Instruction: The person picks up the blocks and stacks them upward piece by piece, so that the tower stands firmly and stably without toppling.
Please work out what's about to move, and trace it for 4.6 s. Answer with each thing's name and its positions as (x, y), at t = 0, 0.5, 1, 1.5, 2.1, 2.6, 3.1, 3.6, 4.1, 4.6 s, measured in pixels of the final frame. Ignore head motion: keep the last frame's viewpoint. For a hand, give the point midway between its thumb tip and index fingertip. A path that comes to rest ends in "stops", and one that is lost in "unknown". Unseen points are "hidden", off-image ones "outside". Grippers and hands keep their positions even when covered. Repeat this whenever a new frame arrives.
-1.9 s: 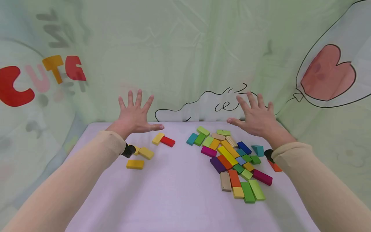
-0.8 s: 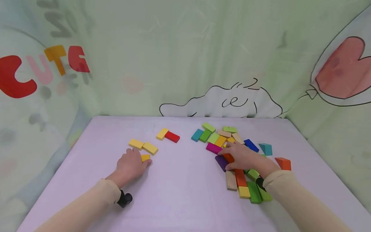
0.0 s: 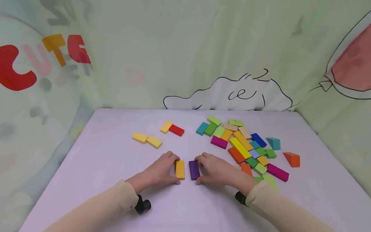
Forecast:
pale yellow block: (154, 142) (154, 142) (154, 142) (158, 143) (159, 145) (167, 167) (172, 169) (177, 170) stops
orange rectangular block: (237, 155) (237, 155) (237, 155) (236, 155) (234, 155) (228, 158) (209, 157) (202, 171) stops
left hand: (189, 171) (191, 171) (192, 172) (170, 145) (165, 148) (178, 170) (184, 170) (190, 172) (190, 172) (186, 172)
right hand: (203, 171) (201, 173) (201, 174) (225, 153) (241, 156) (229, 157) (217, 159) (204, 173) (203, 173) (201, 152)

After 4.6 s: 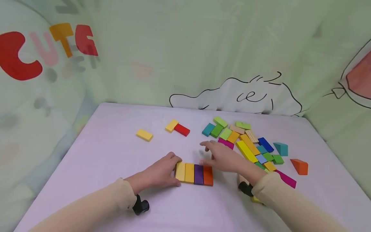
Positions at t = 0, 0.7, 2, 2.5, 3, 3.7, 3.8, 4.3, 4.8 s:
red block: (182, 130) (183, 139) (186, 160) stops
short magenta block: (226, 143) (226, 143) (226, 143) (224, 147) (224, 145) (205, 161) stops
right hand: (207, 154) (198, 142) (200, 161) (225, 142) (239, 148) (219, 161) (218, 161) (217, 161) (237, 143)

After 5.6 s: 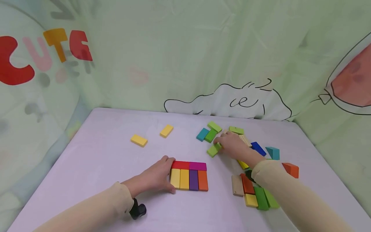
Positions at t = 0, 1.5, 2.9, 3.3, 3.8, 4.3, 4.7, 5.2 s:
light green block: (214, 150) (181, 195) stops
natural wood block: (237, 185) (237, 185) (237, 185) (237, 185) (237, 186) (226, 186) (217, 194) (207, 194)
right hand: (225, 148) (196, 198) (208, 188) (242, 183) (240, 183) (233, 186) (232, 193) (222, 196)

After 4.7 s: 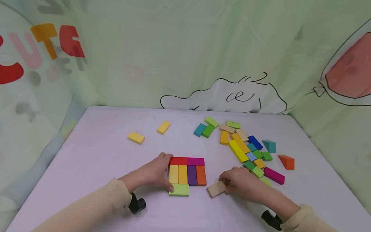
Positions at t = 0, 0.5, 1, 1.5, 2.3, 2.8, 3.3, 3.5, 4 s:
natural wood block: (216, 189) (206, 189) (200, 189) stops
right hand: (230, 187) (220, 190) (215, 191) (214, 193) (207, 159) stops

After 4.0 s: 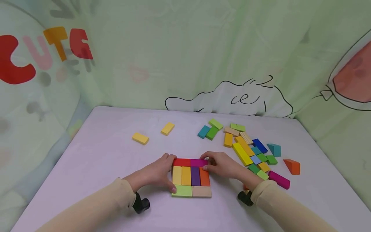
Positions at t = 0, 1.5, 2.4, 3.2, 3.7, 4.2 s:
pale yellow block: (140, 139) (150, 148) (166, 138) (183, 173) stops
right hand: (210, 163) (160, 146) (175, 141) (192, 175) stops

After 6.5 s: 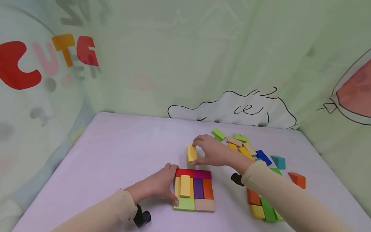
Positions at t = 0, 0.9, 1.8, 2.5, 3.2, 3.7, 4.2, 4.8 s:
pale yellow block: (192, 154) (205, 187) stops
long bright yellow block: (246, 164) (246, 164) (245, 163) (246, 159) (197, 177) stops
right hand: (200, 157) (214, 188) (255, 173) (262, 173) (214, 181) (213, 180) (214, 182) (223, 170)

